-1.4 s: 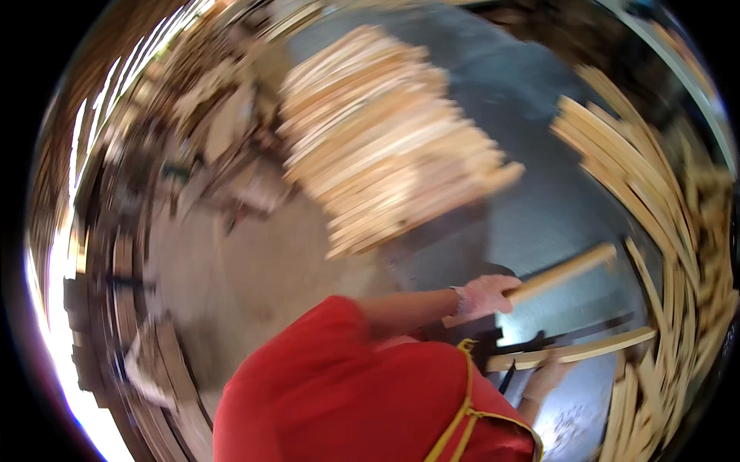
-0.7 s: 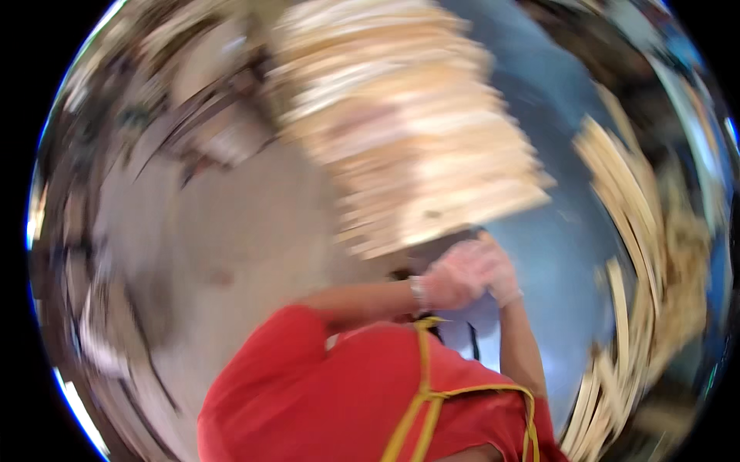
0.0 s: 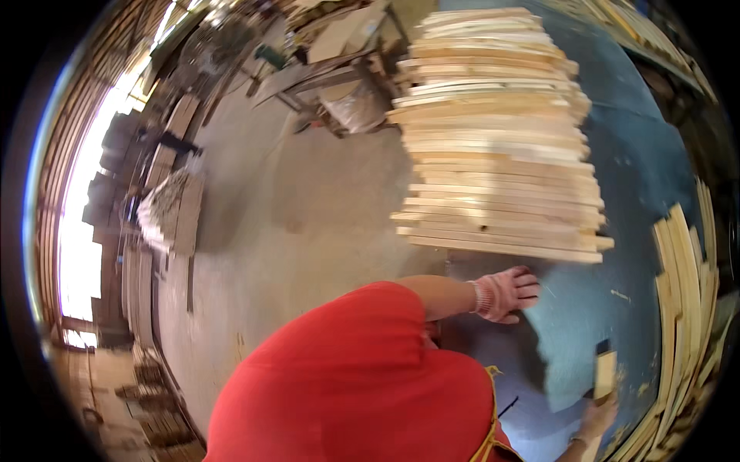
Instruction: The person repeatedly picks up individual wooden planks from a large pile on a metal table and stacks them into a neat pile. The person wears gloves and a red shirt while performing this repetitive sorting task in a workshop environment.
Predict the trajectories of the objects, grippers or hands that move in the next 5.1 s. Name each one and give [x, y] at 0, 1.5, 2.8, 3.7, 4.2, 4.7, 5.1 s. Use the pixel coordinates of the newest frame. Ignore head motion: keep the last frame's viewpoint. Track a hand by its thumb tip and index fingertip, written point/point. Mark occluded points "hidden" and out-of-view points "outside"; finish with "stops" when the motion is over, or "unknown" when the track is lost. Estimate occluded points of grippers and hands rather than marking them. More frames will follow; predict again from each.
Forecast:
pale wooden plank: [601, 398] [543, 460] [533, 318] [556, 277] [531, 251] hidden hidden
pale wooden plank: hidden outside [526, 333] [547, 290] [522, 277] hidden hidden
left hand: [516, 321]/[537, 298] [523, 396]/[556, 402] [446, 307]/[462, 295] [468, 277]/[499, 261] [505, 233]/[509, 225] [514, 196]/[531, 174] [513, 390]/[545, 393]
right hand: [596, 401]/[614, 389] outside [522, 326]/[521, 324] [622, 285]/[633, 280] [513, 292]/[520, 290] [558, 444]/[562, 454] [513, 451]/outside

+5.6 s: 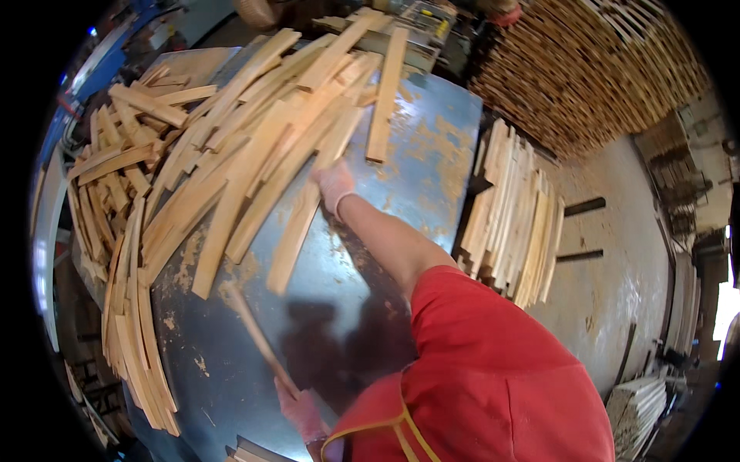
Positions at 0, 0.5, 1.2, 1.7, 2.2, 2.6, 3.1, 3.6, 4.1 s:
pale wooden plank: [264, 344] [274, 391] hidden hidden hidden hidden hidden hidden hidden
pale wooden plank: [312, 199] [279, 378] hidden hidden hidden hidden hidden hidden hidden
pale wooden plank: [237, 196] [237, 196] [237, 196] [236, 154] [276, 179] [275, 357] outside hidden hidden
pale wooden plank: [283, 179] [283, 179] [283, 179] [295, 162] [312, 189] [307, 339] [299, 446] hidden hidden
pale wooden plank: hidden hidden hidden [284, 148] [301, 159] [277, 326] [266, 345] stops
pale wooden plank: hidden hidden hidden hidden hidden [247, 270] [260, 309] [260, 309] [241, 287]
left hand: [304, 391]/[279, 377] [328, 415]/[305, 414] [277, 380]/[243, 370] [216, 226]/[213, 226] [295, 239]/[270, 207] [331, 390]/[305, 376] outside [346, 408]/[305, 412] [300, 355]/[269, 340]
right hand: [313, 173]/[326, 165] [305, 406]/[291, 384] [309, 184]/[314, 186] [301, 161]/[304, 153] [306, 202]/[304, 189] [322, 357]/[317, 337] [310, 447]/[305, 432] [292, 233]/[293, 203] [386, 112]/[383, 112]

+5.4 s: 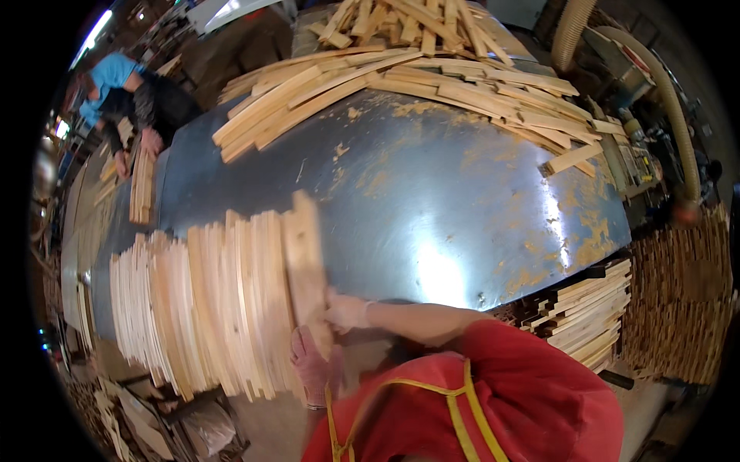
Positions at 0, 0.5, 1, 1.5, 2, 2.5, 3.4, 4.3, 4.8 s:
pale wooden plank: [561, 125] [561, 125] [562, 106] [485, 175] [326, 262] hidden hidden hidden hidden
left hand: [335, 349]/[302, 328] [384, 274]/[364, 248] [377, 274]/[359, 250] [411, 208]/[408, 208] [314, 307]/[292, 283] [407, 267]/[391, 231] [410, 273]/[394, 252] [331, 372]/[332, 374] [305, 277]/[296, 286]
right hand: [317, 316]/[325, 306] [489, 160]/[487, 165] [514, 132]/[511, 134] [412, 253]/[409, 251] [466, 234]/[466, 232] [549, 161]/[550, 163] [485, 177]/[476, 149] [351, 245]/[354, 225] [340, 235]/[343, 228]

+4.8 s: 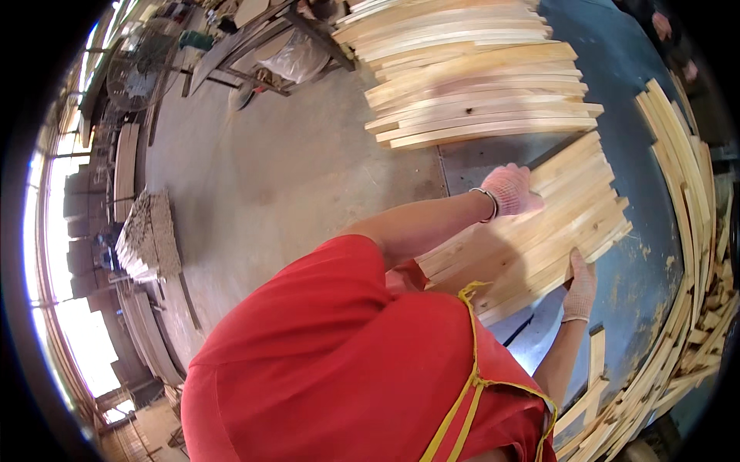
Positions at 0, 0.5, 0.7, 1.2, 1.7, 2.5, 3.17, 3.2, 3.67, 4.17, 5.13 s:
bundle of wooden planks: [532, 231] [674, 246] [663, 263] [505, 205] [500, 208] [521, 187] [521, 187] [521, 187] [521, 187] [502, 180] [515, 188]
small bunch of wooden planks: hidden hidden hidden hidden hidden hidden [508, 124] [509, 124] [542, 107] [488, 120] [486, 115]
left hand: [536, 201]/[519, 181] [666, 231]/[662, 115] [584, 194]/[599, 118] [449, 156]/[468, 153] [394, 221]/[396, 223] [471, 228]/[493, 174] [466, 158]/[484, 132] [471, 161]/[486, 134] [541, 124]/[524, 101] [439, 128]/[451, 84] [491, 163]/[494, 146]
right hand: [578, 250]/[578, 244] [693, 342]/[712, 334] [643, 321]/[663, 318] [497, 280]/[521, 268] [491, 258]/[504, 232] [409, 233]/[447, 218] [588, 133]/[593, 123] [586, 129]/[588, 120] [583, 221]/[593, 215] [534, 211]/[548, 203] [579, 144]/[588, 130]

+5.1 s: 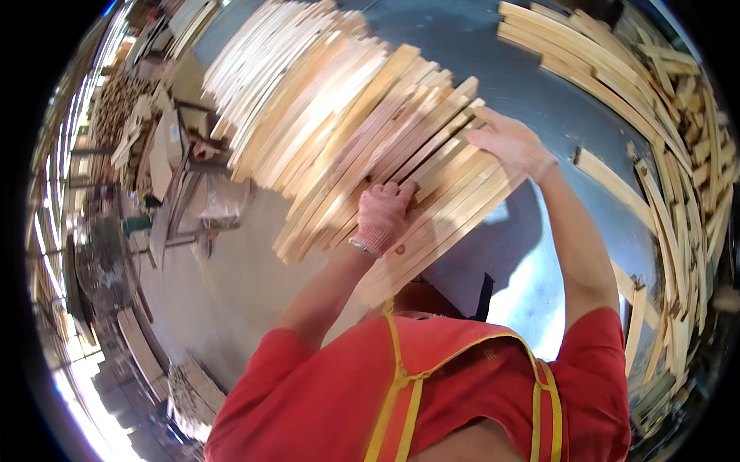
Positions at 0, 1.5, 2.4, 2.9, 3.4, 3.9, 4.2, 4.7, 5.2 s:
bundle of wooden planks: [445, 214] [448, 181] [448, 181] hidden hidden hidden hidden hidden hidden
pale wooden plank: hidden [659, 218] [510, 219] [456, 221] hidden hidden hidden hidden hidden
pale wooden plank: hidden hidden [644, 249] [647, 254] [597, 278] [532, 272] [476, 243] hidden hidden
knotted wooden plank: hidden hidden [633, 253] [632, 255] [598, 304] [529, 278] [475, 244] hidden hidden
pale wooden plank: hidden hidden [620, 343] [620, 343] [593, 347] [530, 269] [463, 219] hidden hidden
pale wooden plank: hidden hidden [629, 351] [629, 351] [629, 351] [629, 351] [629, 351] [622, 333] [600, 236]
pale wooden plank: hidden hidden [624, 305] [624, 305] [624, 305] [624, 305] [624, 305] [624, 305] [610, 258]
left hand: [413, 209]/[407, 192] [445, 243]/[453, 208] [443, 270]/[448, 234] [466, 276]/[484, 242] [520, 300]/[547, 265] [467, 320]/[475, 285] [430, 289]/[431, 252] [487, 307]/[506, 277] [571, 295]/[567, 263]
right hand: [469, 139]/[472, 115] [668, 211]/[683, 209] [485, 246]/[495, 236] [615, 248]/[634, 222] [633, 328]/[645, 334] [554, 283]/[566, 270] [476, 247]/[485, 232] [612, 327]/[627, 313] [608, 260]/[607, 234]

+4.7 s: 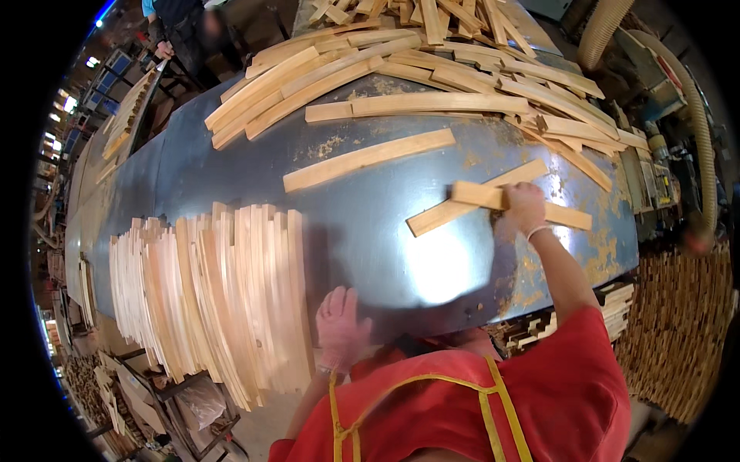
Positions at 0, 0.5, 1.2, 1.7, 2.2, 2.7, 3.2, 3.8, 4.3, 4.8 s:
pale wooden plank: [520, 204] [363, 190] [313, 277] hidden hidden hidden hidden hidden hidden hidden
pale wooden plank: [476, 198] [386, 193] [300, 282] hidden hidden hidden hidden hidden hidden hidden
pale wooden plank: [370, 157] [370, 157] [370, 157] [370, 157] [362, 188] [353, 206] [363, 255] [326, 280] hidden hidden
pale wooden plank: hidden hidden [417, 193] [335, 262] [320, 294] hidden hidden hidden hidden hidden
pale wooden plank: hidden hidden [439, 200] [364, 281] [332, 293] hidden hidden hidden hidden hidden
pale wooden plank: hidden hidden [512, 196] [512, 196] [512, 196] [512, 196] [512, 196] [525, 230] [421, 269] [352, 283]
pale wooden plank: hidden hidden [475, 85] [475, 85] [475, 85] [469, 82] [444, 212] [438, 220] [411, 269] [340, 278]
pale wooden plank: hidden hidden hidden hidden hidden hidden [375, 247] [340, 274] [340, 274] hidden
left hand: [368, 322]/[352, 291] [409, 247]/[388, 229] [326, 333]/[295, 314] [361, 342]/[344, 316] [368, 340]/[343, 314] [411, 271]/[390, 240] [386, 334]/[371, 312] [394, 302]/[382, 271] [399, 339]/[392, 321] [369, 319]/[343, 294]
right hand: [509, 211]/[507, 186] [390, 194]/[382, 176] [434, 213]/[427, 185] [354, 261]/[356, 256] [394, 221]/[399, 190] [497, 143]/[511, 130] [393, 310]/[397, 279] [501, 199]/[516, 185] [414, 274]/[419, 254] [412, 212]/[416, 195]

